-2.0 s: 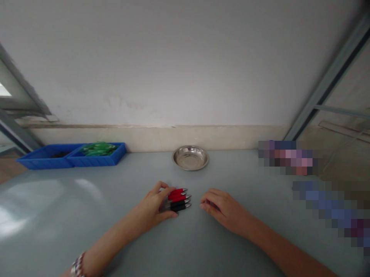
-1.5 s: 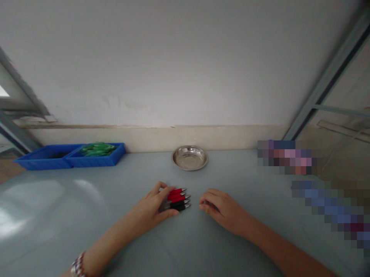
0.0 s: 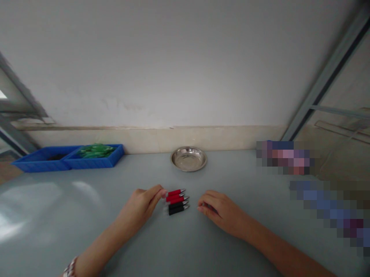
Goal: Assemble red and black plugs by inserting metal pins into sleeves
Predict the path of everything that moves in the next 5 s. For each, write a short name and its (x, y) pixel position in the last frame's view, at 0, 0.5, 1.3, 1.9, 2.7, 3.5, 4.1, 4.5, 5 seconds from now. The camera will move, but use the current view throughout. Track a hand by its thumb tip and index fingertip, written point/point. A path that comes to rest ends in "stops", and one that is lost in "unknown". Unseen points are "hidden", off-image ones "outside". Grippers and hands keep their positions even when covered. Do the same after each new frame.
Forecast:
left hand: (165, 192)/(163, 201) (171, 199)/(168, 206) (173, 206)/(177, 202) (172, 205)/(175, 203) (172, 208)/(174, 203) (173, 205)/(175, 203) (172, 202)/(175, 202) stops
right hand: (200, 208)/(200, 212) (200, 208)/(200, 212) (200, 208)/(199, 211) (200, 208)/(200, 212) (201, 208)/(200, 212) (205, 204)/(199, 203) (209, 205)/(198, 208) (210, 206)/(199, 210) (209, 208)/(199, 212)

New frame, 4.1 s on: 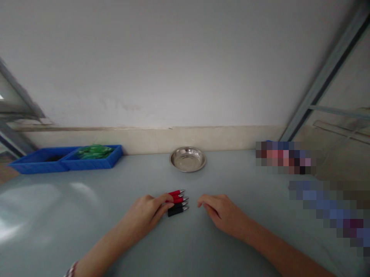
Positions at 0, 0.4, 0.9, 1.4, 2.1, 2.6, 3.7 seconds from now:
right hand: (208, 206)/(197, 209) (209, 207)/(198, 211) (208, 208)/(198, 213) (207, 208)/(198, 214) (209, 211)/(200, 219) (210, 212)/(203, 222) (210, 213)/(202, 222)

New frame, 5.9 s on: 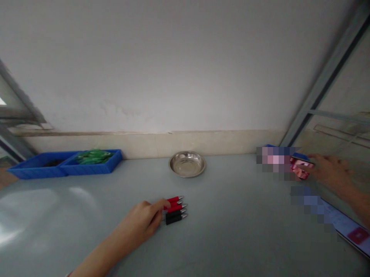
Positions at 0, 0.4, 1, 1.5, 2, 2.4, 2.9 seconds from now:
left hand: (162, 211)/(170, 209) (160, 211)/(167, 211) (159, 210)/(166, 210) (159, 211)/(163, 215) (159, 211)/(161, 217) (160, 211)/(164, 213) (161, 211)/(164, 215)
right hand: (303, 163)/(310, 157) (295, 164)/(302, 159) unknown

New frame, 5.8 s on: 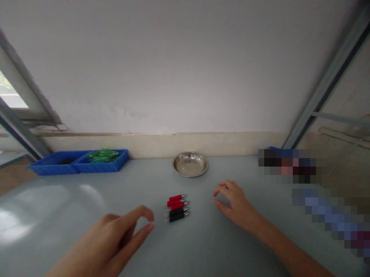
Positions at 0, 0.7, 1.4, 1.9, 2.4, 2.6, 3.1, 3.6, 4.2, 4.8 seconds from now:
black-sleeved plug barrel: (177, 217) (177, 217) (179, 221) (179, 225) (189, 224) (191, 224) (196, 216) stops
silver metal pin tip: (187, 214) (187, 214) (189, 218) (190, 221) (201, 222) (203, 220) (207, 213) stops
right hand: (218, 200)/(213, 197) (215, 205)/(211, 203) (214, 208)/(210, 206) (213, 209)/(209, 207) (204, 219)/(203, 218) (201, 221)/(201, 225) (204, 211)/(207, 223) (205, 214)/(203, 217) (203, 213)/(206, 215) (205, 212)/(207, 217)

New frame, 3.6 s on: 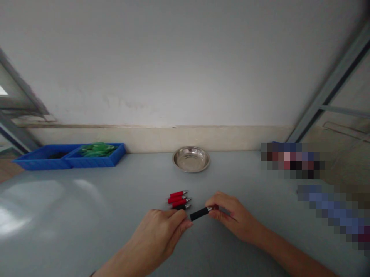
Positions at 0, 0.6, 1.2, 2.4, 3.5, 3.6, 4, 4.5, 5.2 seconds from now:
black-sleeved plug barrel: (199, 214) (198, 212) (198, 213) (196, 215) (170, 186) (169, 187) (170, 190) stops
left hand: (190, 222)/(182, 233) (189, 220)/(182, 229) (190, 222)/(183, 229) (189, 219)/(182, 234) (163, 190)/(162, 191) (164, 191)/(163, 191) (164, 194)/(165, 193) (163, 195)/(167, 191) (178, 216)/(180, 214)
right hand: (209, 213)/(207, 215) (208, 212)/(210, 213) (209, 210)/(211, 216) (214, 205)/(213, 206) (239, 182)/(243, 188) (239, 182)/(243, 188) (238, 183)/(243, 188) (240, 182)/(244, 186) (239, 181)/(245, 182)

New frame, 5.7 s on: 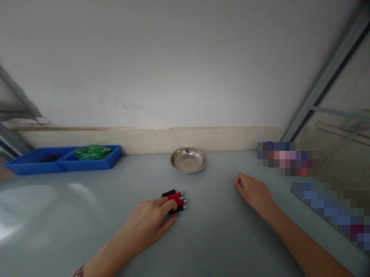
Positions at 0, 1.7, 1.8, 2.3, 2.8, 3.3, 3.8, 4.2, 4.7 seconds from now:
black-sleeved plug barrel: (177, 209) (176, 214) (176, 214) (184, 213) (197, 216) (198, 217) (197, 216) (197, 218) (197, 220)
left hand: (175, 216)/(177, 213) (171, 218)/(173, 213) (169, 218)/(171, 213) (176, 217)/(175, 220) (189, 230)/(186, 221) (188, 225)/(182, 232) (187, 222)/(183, 229) (189, 225)/(184, 238) (187, 220)/(180, 253)
right hand: (237, 183)/(240, 184) (234, 184)/(236, 181) (234, 185)/(235, 182) (220, 190)/(218, 190) (204, 210)/(211, 225) (205, 215)/(208, 221) (205, 212)/(210, 222) (207, 219)/(208, 220) (210, 220)/(207, 221)

